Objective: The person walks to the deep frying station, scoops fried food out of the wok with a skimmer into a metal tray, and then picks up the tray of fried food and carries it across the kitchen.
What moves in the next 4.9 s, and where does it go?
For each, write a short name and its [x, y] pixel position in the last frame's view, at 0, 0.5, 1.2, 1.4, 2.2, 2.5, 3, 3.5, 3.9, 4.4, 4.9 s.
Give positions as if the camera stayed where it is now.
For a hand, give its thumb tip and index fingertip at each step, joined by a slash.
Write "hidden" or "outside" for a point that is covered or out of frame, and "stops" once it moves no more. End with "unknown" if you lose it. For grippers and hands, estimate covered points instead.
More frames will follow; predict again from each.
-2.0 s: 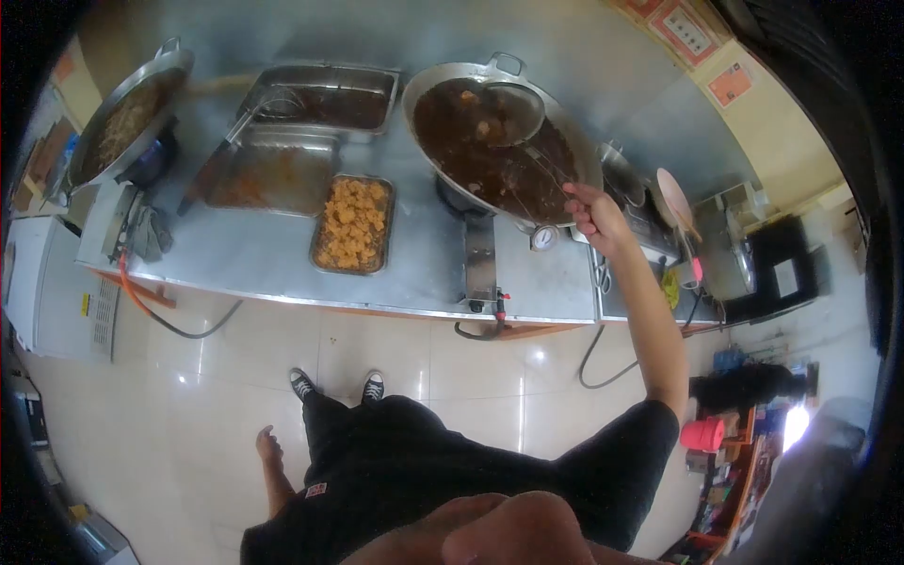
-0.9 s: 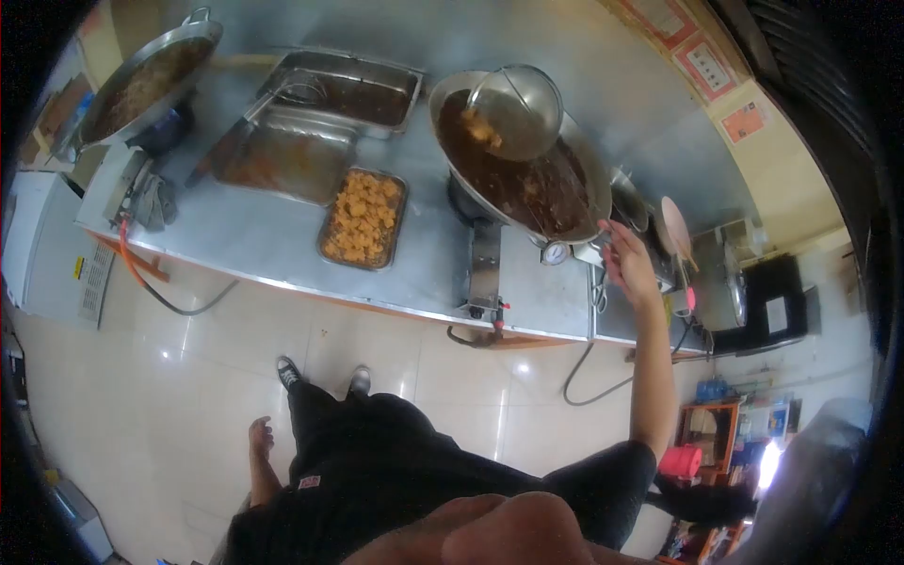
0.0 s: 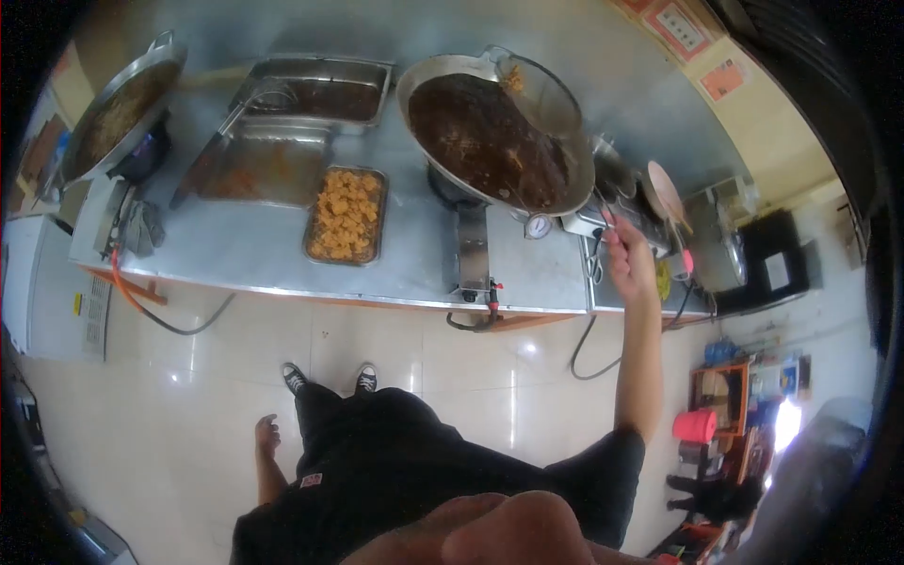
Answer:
long-handled wire mesh skimmer: [540, 99] [560, 86] [545, 21] [478, 70] [362, 55] [187, 128] [216, 172] [242, 160] [236, 81] [236, 62] outside
left hand: [271, 419]/[274, 415] [276, 428]/[279, 425] [241, 419]/[246, 416] [219, 423]/[224, 419] [202, 435]/[207, 430] [204, 441]/[209, 437] [205, 447]/[210, 446] [199, 438]/[203, 435] [201, 438]/[205, 434] [202, 402]/[207, 400] [179, 381]/[183, 379]
right hand: [621, 227]/[607, 216] [635, 214]/[623, 201] [607, 194]/[596, 176] [553, 204]/[542, 193] [440, 228]/[430, 213] [273, 309]/[267, 288] [269, 344]/[255, 321] [261, 353]/[252, 326] [260, 190]/[258, 179] [278, 126]/[278, 119] [441, 119]/[452, 108]

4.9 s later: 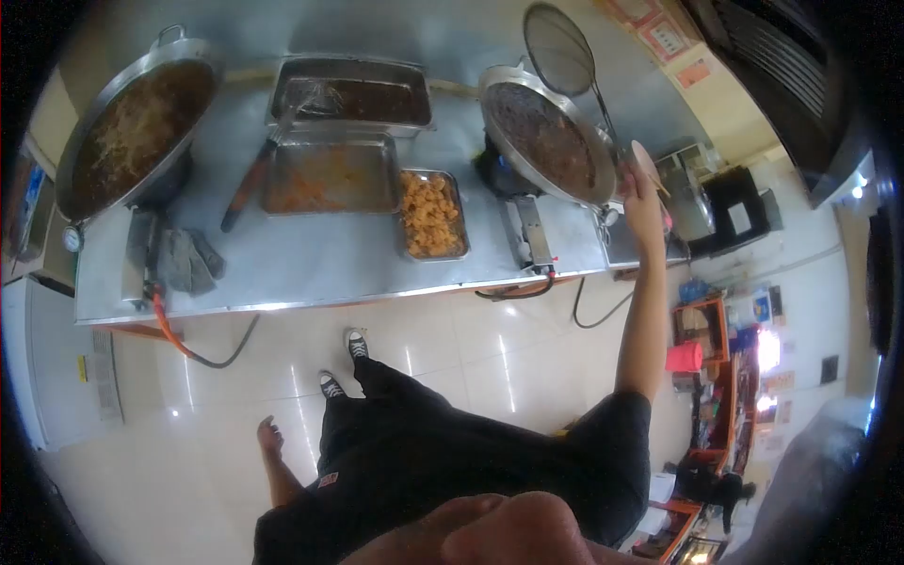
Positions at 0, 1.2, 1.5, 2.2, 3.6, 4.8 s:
long-handled wire mesh skimmer: [559, 52] [547, 126] [566, 133] [543, 99] [322, 70] [104, 130]
left hand: [270, 419]/[272, 415] [273, 433]/[275, 430] [269, 428]/[272, 424] [272, 446]/[274, 443] [269, 457]/[272, 453] [208, 489]/[212, 486]
right hand: [628, 176]/[623, 165] [590, 198]/[584, 192] [599, 199]/[594, 196] [590, 180]/[589, 174] [411, 126]/[405, 121] [170, 128]/[174, 123]

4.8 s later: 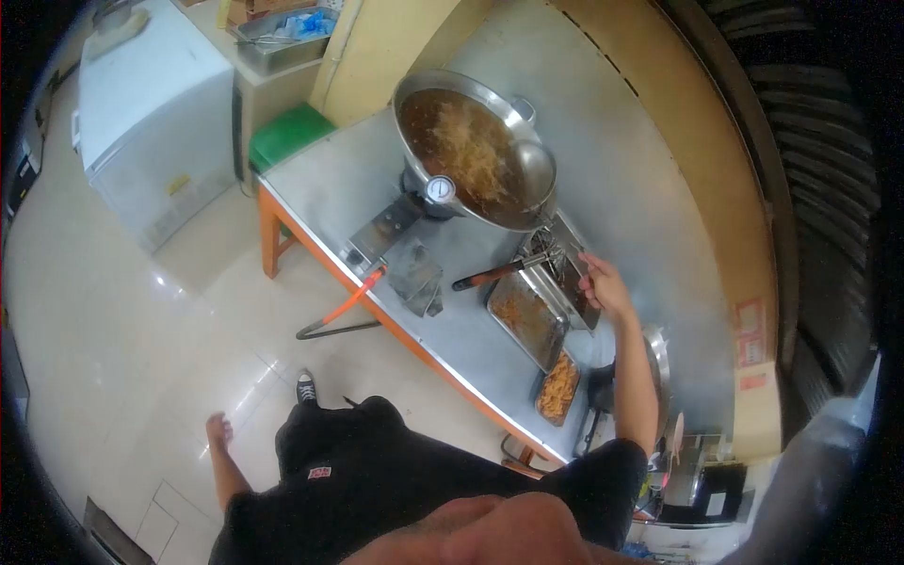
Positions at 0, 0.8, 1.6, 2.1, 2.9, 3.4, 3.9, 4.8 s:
long-handled wire mesh skimmer: [531, 175] [444, 141] [506, 140] [519, 149] [492, 141] [514, 146] [490, 145] [529, 122]
left hand: [221, 412]/[224, 412] [229, 417]/[233, 416] [239, 426]/[242, 425] [237, 419]/[239, 418] [240, 438]/[243, 436] [236, 403]/[238, 401] [232, 411]/[235, 409] [240, 426]/[242, 424]
right hand: [591, 266]/[581, 255] [518, 211]/[515, 214] [569, 231]/[572, 232] [602, 281]/[603, 276] [563, 241]/[558, 229] [608, 301]/[604, 285] [567, 277]/[565, 260] [566, 253]/[561, 241]

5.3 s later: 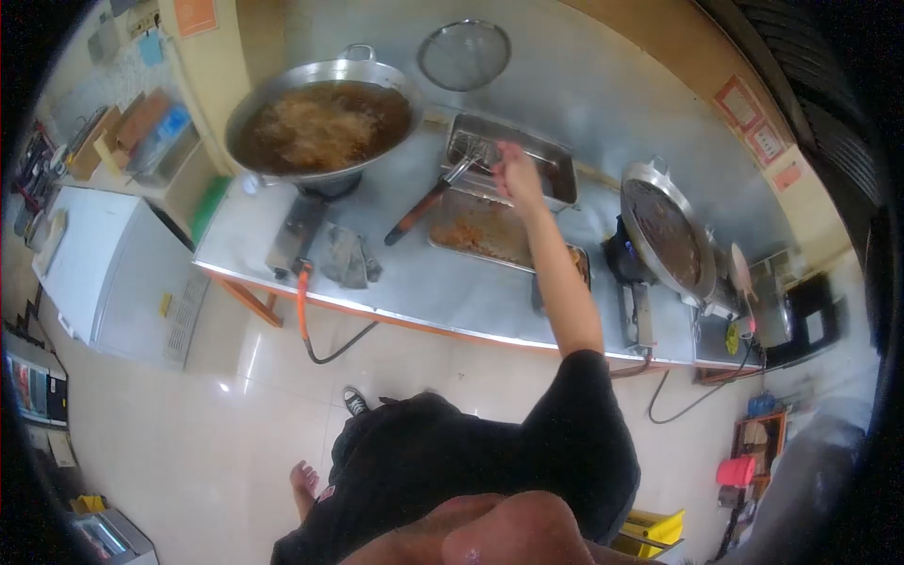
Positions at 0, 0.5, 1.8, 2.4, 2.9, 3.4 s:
long-handled wire mesh skimmer: [465, 56] [511, 160] [540, 176] hidden hidden hidden
small metal tray of fried food: [576, 268] [576, 268] [587, 365] [652, 480] [694, 491] [728, 507]
left hand: [302, 461]/[304, 459] [360, 454]/[362, 450] [533, 347]/[535, 349] [651, 447]/[648, 444] [704, 463]/[702, 462] [742, 482]/[740, 482]
right hand: [505, 156]/[499, 147] [489, 244]/[494, 227] [580, 412]/[578, 409] [630, 514]/[631, 511] [677, 513]/[677, 512] [715, 519]/[714, 519]

